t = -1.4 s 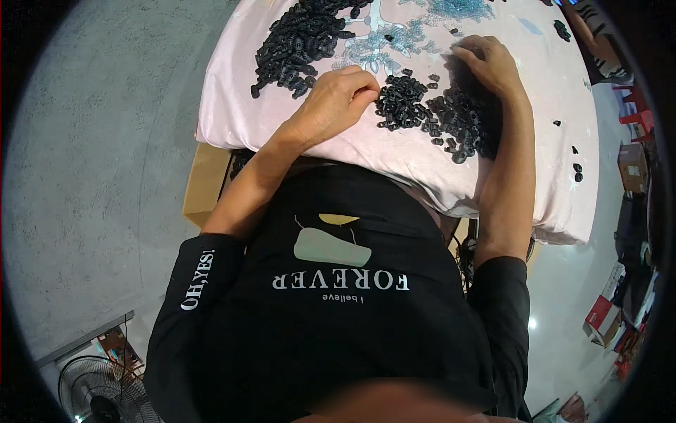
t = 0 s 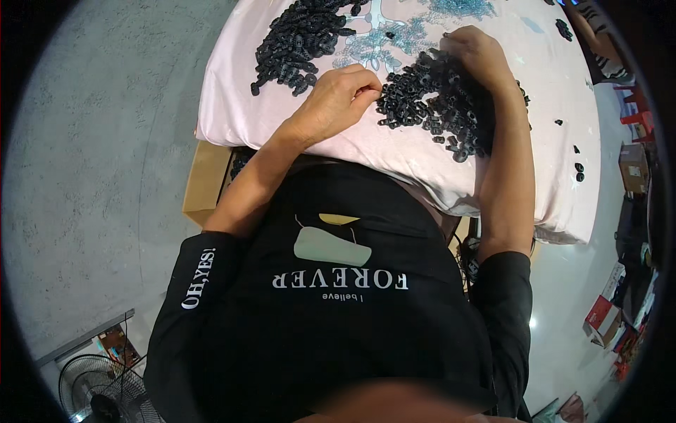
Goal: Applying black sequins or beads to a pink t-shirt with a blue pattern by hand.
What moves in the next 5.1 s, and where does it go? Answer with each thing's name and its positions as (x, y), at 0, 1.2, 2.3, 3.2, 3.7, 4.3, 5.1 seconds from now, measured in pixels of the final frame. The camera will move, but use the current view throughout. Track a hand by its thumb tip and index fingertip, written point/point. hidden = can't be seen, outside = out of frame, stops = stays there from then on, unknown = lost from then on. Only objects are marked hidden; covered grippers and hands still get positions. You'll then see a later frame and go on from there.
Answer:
small black oval bead: hidden hidden hidden (416, 43) (410, 39) (409, 46) (381, 70)
left hand: (376, 92)/(375, 89) (417, 57)/(418, 49) (408, 58)/(409, 51) (369, 67)/(369, 64) (364, 84)/(364, 80) (363, 86)/(360, 82) (372, 71)/(372, 66)
right hand: (453, 43)/(450, 35) (454, 31)/(441, 25) (438, 38)/(431, 32) (421, 34)/(413, 30) (413, 42)/(404, 32) (411, 47)/(396, 36) (388, 70)/(387, 64)

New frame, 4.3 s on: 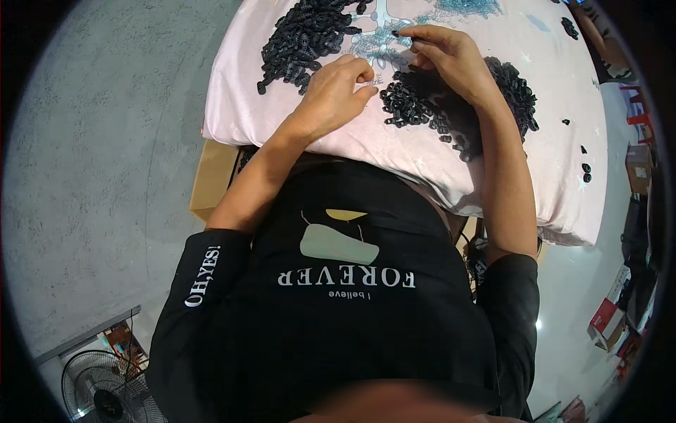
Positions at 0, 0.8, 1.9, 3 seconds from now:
small black oval bead: (414, 44) (387, 68) (380, 67) hidden
left hand: (369, 85)/(366, 80) (377, 70)/(377, 65) (372, 71)/(381, 65) (378, 76)/(377, 68)
right hand: (416, 45)/(401, 34) (394, 68)/(392, 62) (388, 66)/(389, 68) (388, 68)/(389, 61)

